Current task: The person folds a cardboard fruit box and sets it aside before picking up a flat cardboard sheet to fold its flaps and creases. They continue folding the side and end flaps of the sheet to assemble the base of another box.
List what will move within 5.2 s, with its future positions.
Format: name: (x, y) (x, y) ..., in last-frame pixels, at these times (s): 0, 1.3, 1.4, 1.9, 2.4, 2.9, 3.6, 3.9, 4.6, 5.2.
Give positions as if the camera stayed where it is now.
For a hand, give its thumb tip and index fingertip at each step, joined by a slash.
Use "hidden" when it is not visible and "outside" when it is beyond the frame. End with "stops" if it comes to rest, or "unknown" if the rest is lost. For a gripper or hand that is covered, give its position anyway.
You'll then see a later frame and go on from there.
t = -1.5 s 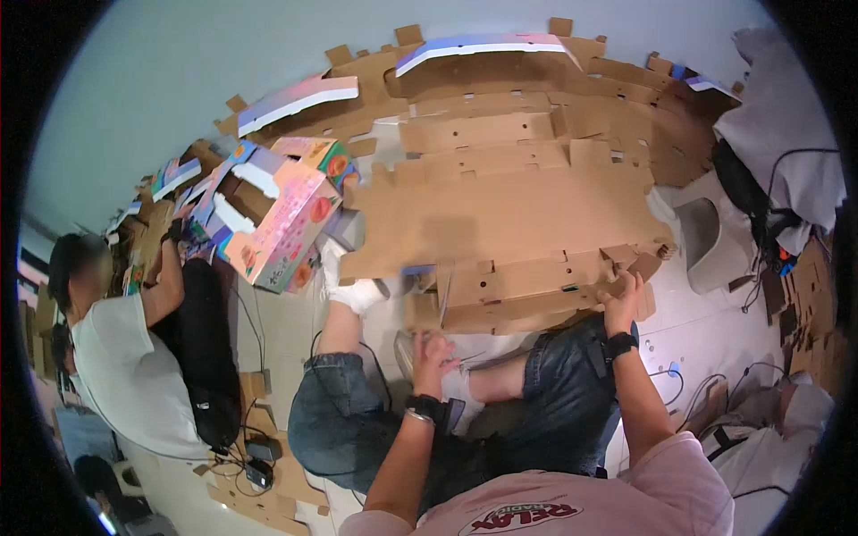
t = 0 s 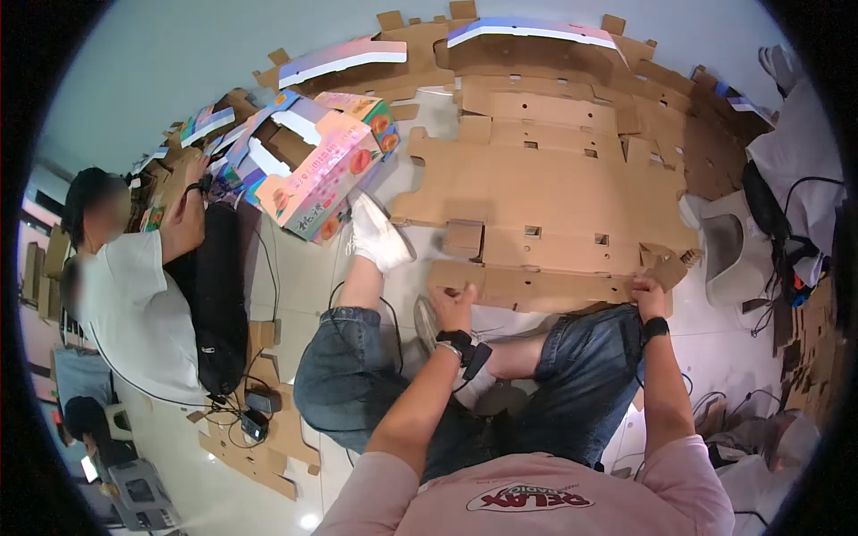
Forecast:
flat brown cardboard box sheet: (550, 196) (554, 190) (554, 188) (557, 187) (557, 190) (557, 187) (554, 187) (549, 186) (566, 179) (566, 179)
colorful peach fruit box: (306, 167) (306, 167) (306, 167) (306, 167) (306, 167) (306, 167) (306, 167) (306, 167) (303, 149) (416, 135)
left hand: (477, 288)/(448, 274) (483, 298)/(482, 264) (482, 291)/(485, 261) (476, 286)/(480, 263) (486, 263)/(471, 221) (477, 279)/(463, 239) (478, 284)/(463, 242) (479, 294)/(460, 258) (335, 190)/(304, 156) (435, 232)/(425, 191)
right hand: (633, 293)/(636, 283) (639, 294)/(638, 274) (639, 293)/(638, 275) (660, 262)/(677, 246) (628, 302)/(638, 263) (626, 291)/(638, 261) (631, 282)/(653, 261) (582, 277)/(612, 261) (573, 264)/(606, 260) (575, 263)/(607, 260)

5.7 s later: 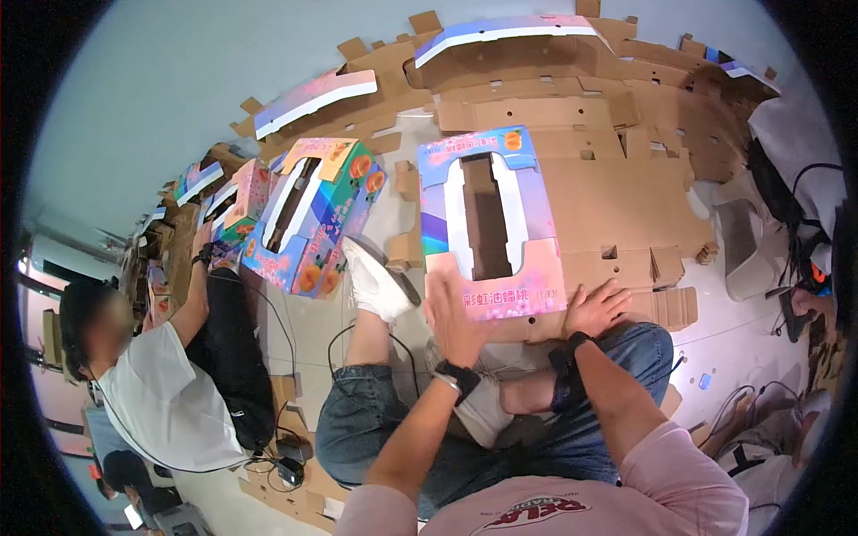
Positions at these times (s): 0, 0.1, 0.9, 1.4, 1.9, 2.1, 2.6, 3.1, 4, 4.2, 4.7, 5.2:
colorful peach fruit box: (488, 221) (487, 222) (481, 228) (468, 230) (466, 233) (466, 225) (469, 165) (598, 151) (585, 217) (558, 228) (526, 290) (524, 304)
left hand: (492, 320)/(449, 273) (485, 328)/(429, 300) (498, 366)/(469, 323) (488, 359)/(467, 321) (493, 363)/(471, 317) (505, 368)/(472, 319) (526, 337)/(470, 301) (525, 337)/(469, 301) (504, 361)/(464, 322) (488, 359)/(451, 332) (445, 376)/(444, 358) (507, 413)/(491, 373)

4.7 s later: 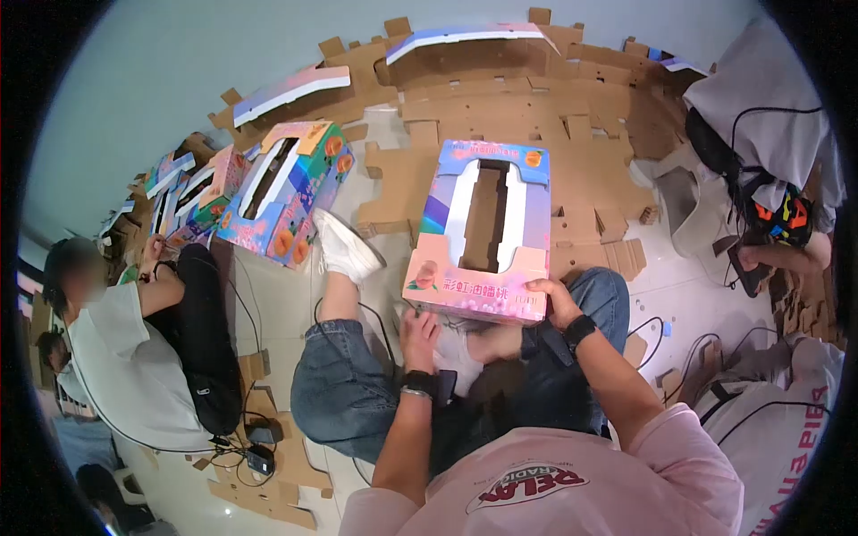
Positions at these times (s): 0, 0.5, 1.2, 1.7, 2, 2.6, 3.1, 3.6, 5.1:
colorful peach fruit box: (484, 228) (484, 238) (491, 242) (495, 240) (493, 239) (493, 240) (491, 242) (495, 243) (487, 247)
left hand: (414, 319)/(411, 309) (479, 318)/(460, 281) (550, 302)/(537, 267) (547, 296)/(534, 284) (543, 292)/(532, 285) (549, 295)/(532, 285) (528, 300)/(516, 300) (523, 315)/(514, 308) (409, 299)/(381, 289)
right hand: (531, 283)/(522, 274) (535, 309)/(528, 290) (528, 346)/(531, 305) (532, 338)/(538, 298) (532, 332)/(538, 295) (539, 317)/(535, 299) (522, 318)/(515, 306) (543, 286)/(520, 309) (510, 306)/(513, 291)

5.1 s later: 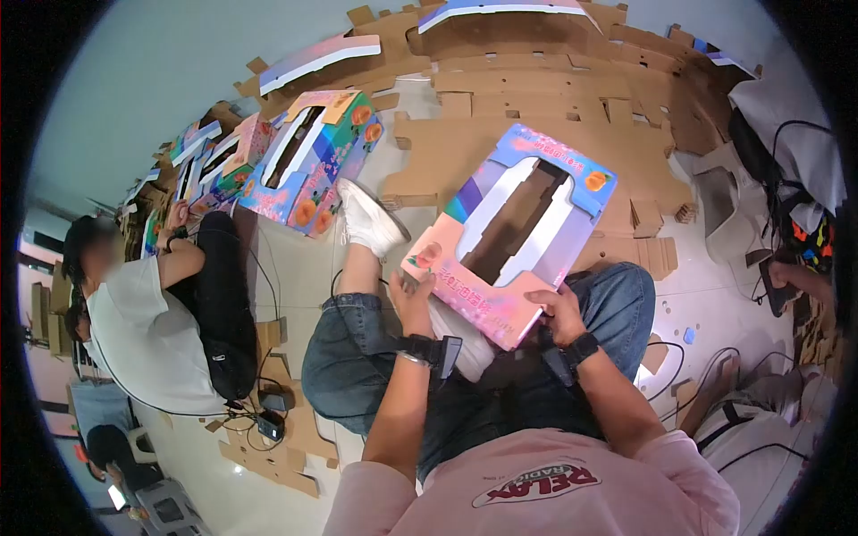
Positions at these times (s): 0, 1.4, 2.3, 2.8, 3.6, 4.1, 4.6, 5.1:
colorful peach fruit box: (513, 232) (489, 222) (493, 189) (497, 190) (487, 197) (470, 208) (498, 232) (564, 274)
left hand: (429, 279)/(401, 265) (454, 333)/(426, 282) (488, 310)/(437, 250) (494, 310)/(440, 243) (478, 310)/(430, 253) (464, 327)/(412, 276) (439, 365)/(404, 292) (474, 385)/(467, 297)
right hand: (532, 297)/(537, 280) (572, 265)/(573, 249) (491, 280)/(507, 247) (488, 285)/(491, 271) (507, 327)/(485, 339) (539, 302)/(532, 305) (599, 236)/(622, 203) (663, 231)/(610, 163)

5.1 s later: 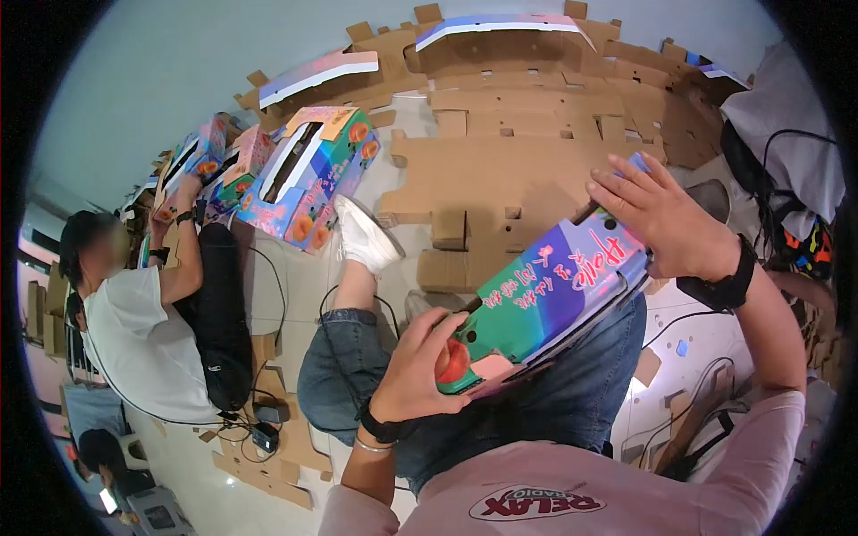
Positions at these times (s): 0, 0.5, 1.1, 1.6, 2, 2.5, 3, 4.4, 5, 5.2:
colorful peach fruit box: (552, 292) (534, 257) (538, 264) (554, 205) (520, 251) (524, 252) (524, 248) (527, 239) (523, 241) (519, 241)
left hand: (466, 399)/(460, 315) (454, 356)/(390, 306) (447, 350)/(437, 328) (397, 305)/(354, 281) (495, 348)/(471, 305) (501, 346)/(476, 303) (570, 303)/(557, 273) (579, 292)/(556, 287) (574, 286)/(551, 292) (576, 290)/(551, 297)
right hand: (651, 249)/(598, 184) (658, 246)/(614, 185) (678, 281)/(636, 205) (674, 272)/(657, 233) (582, 311)/(579, 283) (575, 349)/(588, 292) (572, 349)/(580, 297) (568, 320)/(575, 282) (569, 324)/(573, 278) (571, 328)/(572, 279)

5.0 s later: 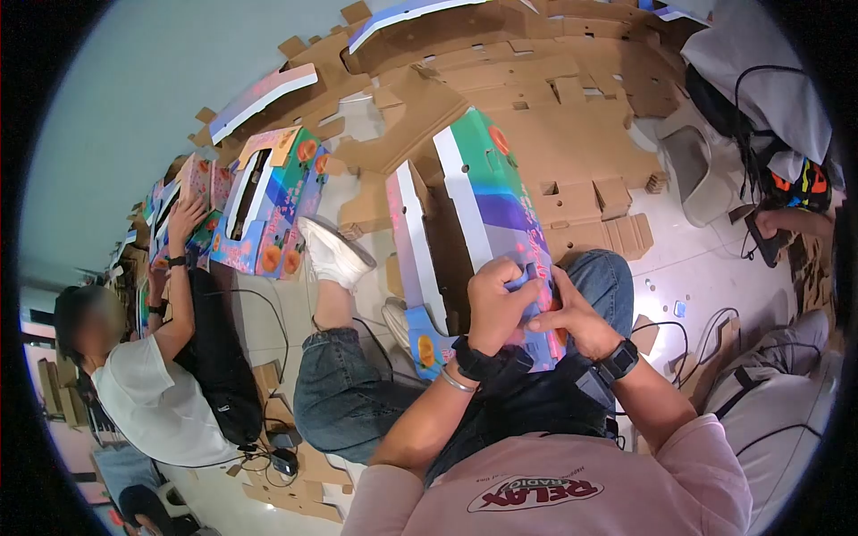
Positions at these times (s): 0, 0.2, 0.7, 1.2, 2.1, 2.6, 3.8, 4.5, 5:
colorful peach fruit box: (471, 241) (466, 242) (475, 247) (469, 258) (430, 215) (438, 213) (421, 223) (435, 260) (439, 261)
left hand: (535, 279)/(511, 290) (536, 284)/(510, 297) (451, 317)/(424, 287) (422, 359)/(429, 334) (444, 340)/(390, 280) (444, 348)/(393, 283) (425, 343)/(369, 289) (400, 348)/(393, 312) (405, 343)/(411, 325)
right hand: (532, 324)/(536, 269) (535, 328)/(535, 269) (546, 305)/(539, 277) (549, 309)/(535, 294) (445, 314)/(458, 280) (450, 314)/(457, 304) (460, 327)/(468, 293) (511, 302)/(516, 275) (516, 298)/(526, 257)

